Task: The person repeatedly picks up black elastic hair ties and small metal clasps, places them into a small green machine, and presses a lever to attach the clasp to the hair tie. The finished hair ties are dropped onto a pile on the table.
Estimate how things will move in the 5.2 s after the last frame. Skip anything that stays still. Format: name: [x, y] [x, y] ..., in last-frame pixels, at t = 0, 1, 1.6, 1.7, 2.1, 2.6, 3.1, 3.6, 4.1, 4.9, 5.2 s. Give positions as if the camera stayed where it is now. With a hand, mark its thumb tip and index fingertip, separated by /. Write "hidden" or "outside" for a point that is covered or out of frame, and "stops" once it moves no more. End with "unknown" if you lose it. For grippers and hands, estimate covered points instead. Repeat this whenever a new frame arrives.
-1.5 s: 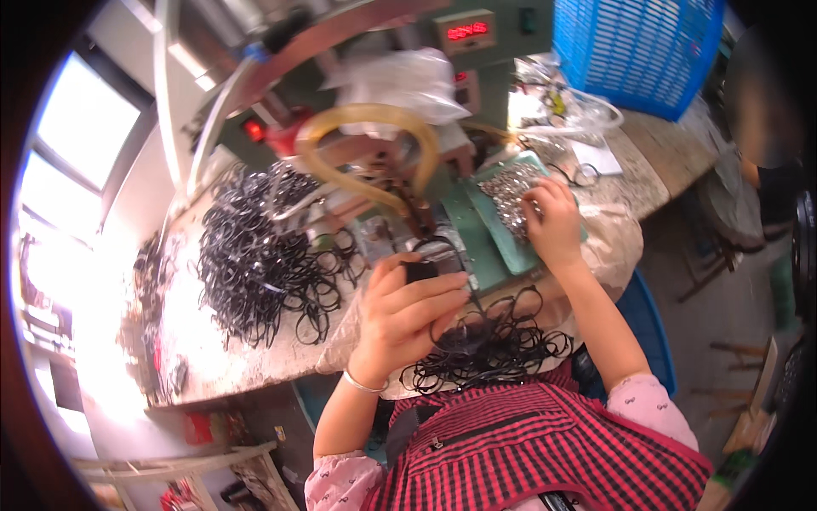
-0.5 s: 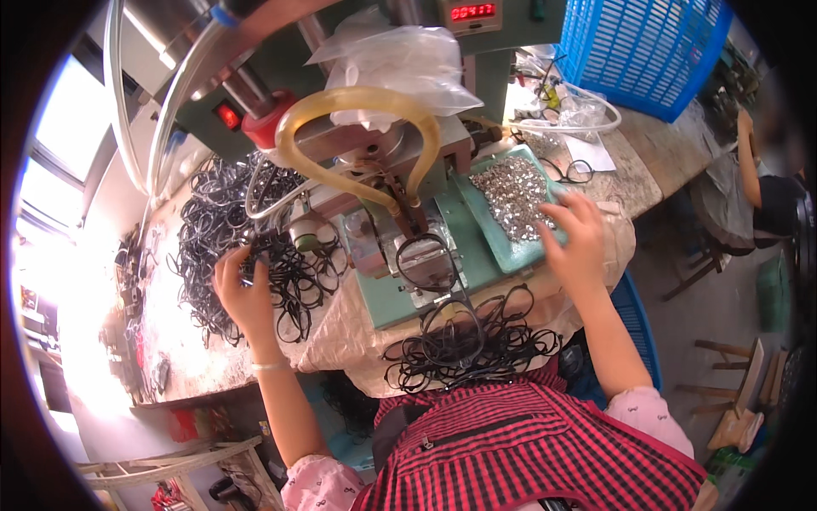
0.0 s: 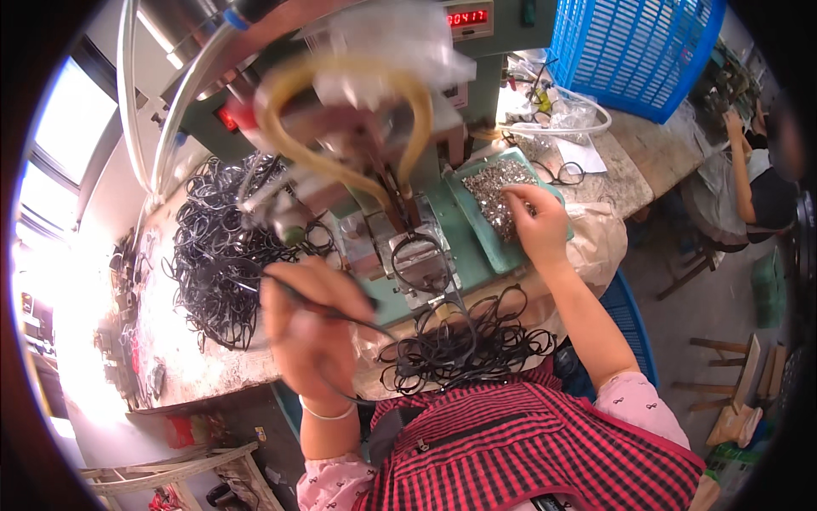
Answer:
black eyeglass frame: [325, 319] [251, 289] [434, 293] [433, 294] [434, 298] [434, 298] [434, 298] hidden hidden hidden hidden
black eyeglass frame: hidden hidden hidden hidden hidden hidden [294, 274] [246, 258] [435, 293] stops
left hand: [319, 316]/[335, 308] [251, 257]/[248, 229] [440, 267]/[464, 277] [438, 267]/[464, 276] [386, 340]/[394, 340] [303, 253]/[293, 263] [289, 270]/[291, 264] [270, 273]/[269, 255] [439, 309]/[446, 300] [301, 258]/[300, 247] [279, 262]/[277, 254]
right hand: [516, 195]/[514, 192] [409, 232]/[421, 184] [508, 204]/[513, 198] [498, 210]/[499, 201] [534, 202]/[529, 196] [511, 213]/[509, 205] [431, 219]/[434, 197] [414, 239]/[419, 193] [501, 213]/[500, 203] [513, 209]/[512, 199] [549, 241]/[548, 233]

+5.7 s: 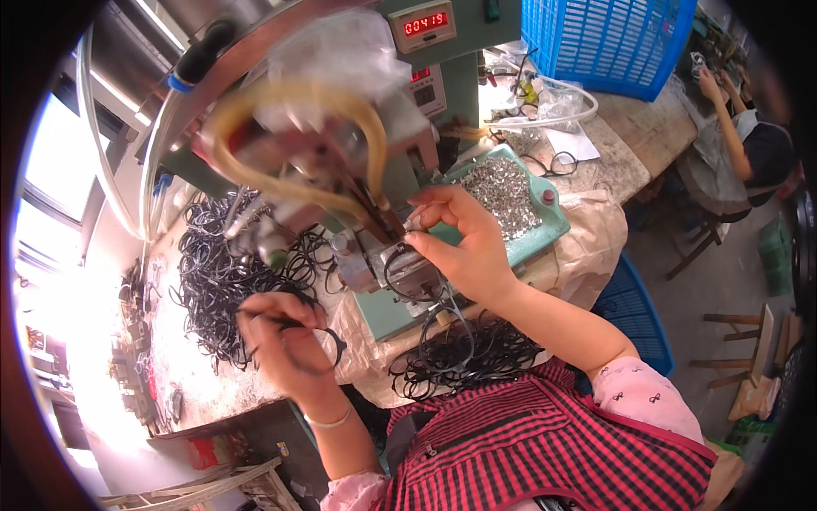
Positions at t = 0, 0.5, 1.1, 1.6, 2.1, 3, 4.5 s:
black eyeglass frame: [294, 335] [400, 329] [386, 373] [429, 299] [433, 305] [433, 305] hidden
black eyeglass frame: hidden hidden hidden hidden hidden [304, 293] [433, 304]
left hand: [265, 312]/[275, 301] [392, 307]/[414, 309] [371, 330]/[391, 328] [437, 277]/[455, 285] [259, 287]/[253, 287] [290, 284]/[293, 276] [272, 290]/[262, 280]
right hand: [416, 235]/[420, 204] [451, 237]/[448, 215] [511, 235]/[516, 223] [490, 210]/[490, 206] [510, 207]/[508, 199] [419, 228]/[426, 204] [503, 197]/[500, 192]

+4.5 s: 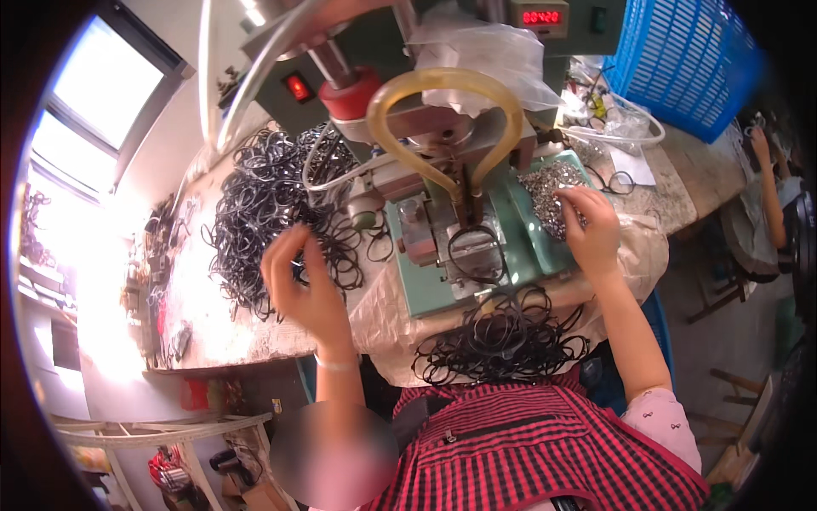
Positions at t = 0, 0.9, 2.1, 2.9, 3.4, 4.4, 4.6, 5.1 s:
black eyeglass frame: hidden [349, 251] [488, 290] [488, 290] [488, 290] hidden hidden hidden
black eyeglass frame: hidden hidden hidden [273, 273] [331, 258] [481, 287] stops
left hand: [318, 245]/[310, 232] [343, 237]/[345, 230] [450, 341]/[443, 323] [267, 256]/[280, 259] [300, 247]/[315, 242] [489, 307]/[490, 293] [397, 333]/[386, 316] [372, 242]/[366, 229]
right hand: [564, 200]/[562, 195] [488, 214]/[498, 184] [562, 201]/[564, 199] [595, 239]/[597, 230] [480, 220]/[491, 187] [521, 180]/[525, 176] [559, 202]/[556, 195] [569, 216]/[568, 207]

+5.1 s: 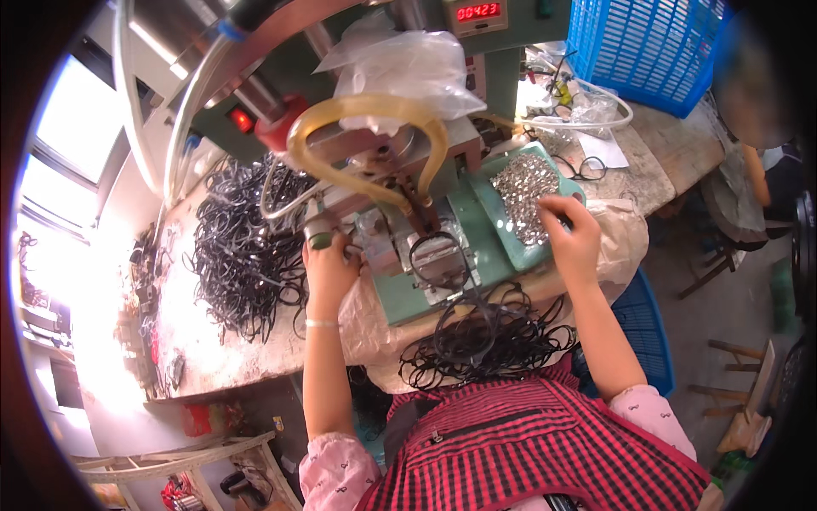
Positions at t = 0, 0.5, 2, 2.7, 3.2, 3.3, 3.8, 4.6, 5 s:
black eyeglass frame: hidden hidden hidden hidden hidden [276, 247] [330, 273] [313, 251] [320, 293]
left hand: [350, 252]/[342, 240] [324, 249]/[328, 244] [418, 319]/[427, 308] [227, 297]/[221, 278] [288, 249]/[283, 259] [277, 251]/[278, 269] [302, 289]/[298, 316] [312, 229]/[299, 260] [319, 279]/[308, 311]
right hand: [542, 210]/[540, 201] [454, 217]/[460, 176] [534, 194]/[535, 186] [532, 225]/[527, 215] [437, 226]/[443, 185] [427, 230]/[433, 188] [432, 233]/[436, 190] [554, 202]/[550, 197] [469, 212]/[467, 197]

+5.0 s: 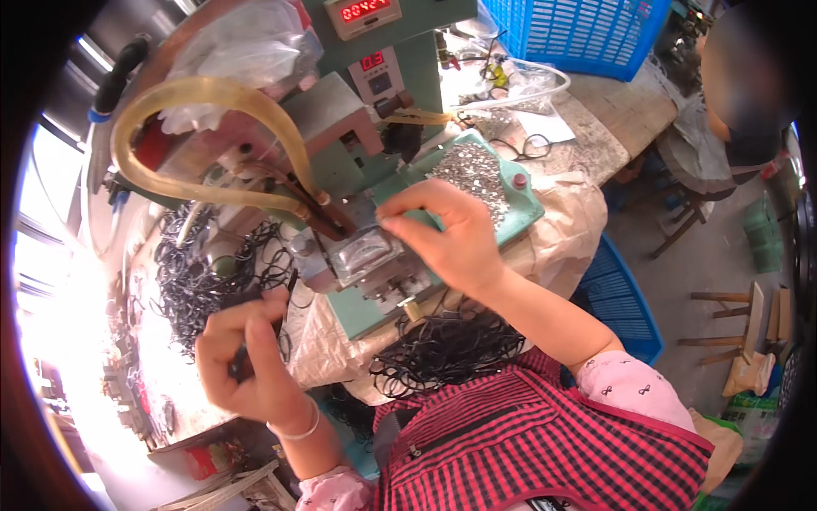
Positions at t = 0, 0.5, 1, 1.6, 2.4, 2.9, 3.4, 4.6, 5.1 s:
black eyeglass frame: [262, 326] [239, 285] [250, 307] [399, 293] [401, 304] [401, 304] [401, 304] hidden hidden
black eyeglass frame: hidden hidden hidden hidden hidden [245, 286] [256, 337] [396, 299] [401, 304]
left hand: [251, 314]/[249, 347] [213, 252]/[218, 288] [280, 280]/[278, 308] [450, 320]/[417, 349] [268, 291]/[264, 279] [234, 281]/[231, 269] [220, 321]/[238, 306] [400, 275]/[421, 279] [292, 332]/[292, 331]
right hand: [400, 218]/[395, 203] [362, 246]/[376, 186] [372, 266]/[379, 196] [471, 188]/[474, 185] [448, 180]/[445, 172] [469, 226]/[462, 215] [375, 234]/[376, 192] [454, 189]/[457, 187] [489, 176]/[484, 174]

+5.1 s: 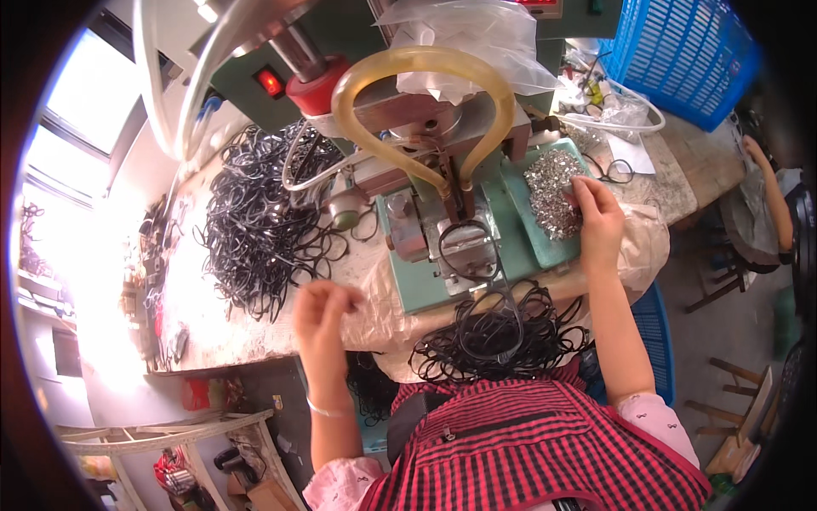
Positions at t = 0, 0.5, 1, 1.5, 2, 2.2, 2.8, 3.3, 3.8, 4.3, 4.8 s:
black eyeglass frame: hidden hidden [336, 262] [325, 261] [471, 285] [470, 289] [471, 287] [471, 287] hidden hidden hidden
black eyeglass frame: hidden hidden hidden hidden hidden hidden [348, 233] [331, 261] [330, 238] [487, 277] [473, 287]
left hand: [350, 292]/[349, 292] [344, 233]/[337, 230] [332, 257]/[332, 255] [352, 268]/[345, 250] [480, 295]/[483, 291] [468, 329]/[460, 312] [365, 249]/[359, 247] [299, 255]/[326, 256] [295, 224]/[321, 244] [525, 317]/[491, 337] [330, 358]/[313, 350]
right hand: [573, 185]/[569, 181] [572, 216]/[573, 207] [475, 209]/[485, 167] [472, 240]/[475, 181] [534, 199]/[536, 190] [538, 187]/[541, 180] [578, 207]/[577, 197] [480, 202]/[487, 184] [458, 223]/[466, 182] [556, 203]/[561, 197] [572, 199]/[572, 193]

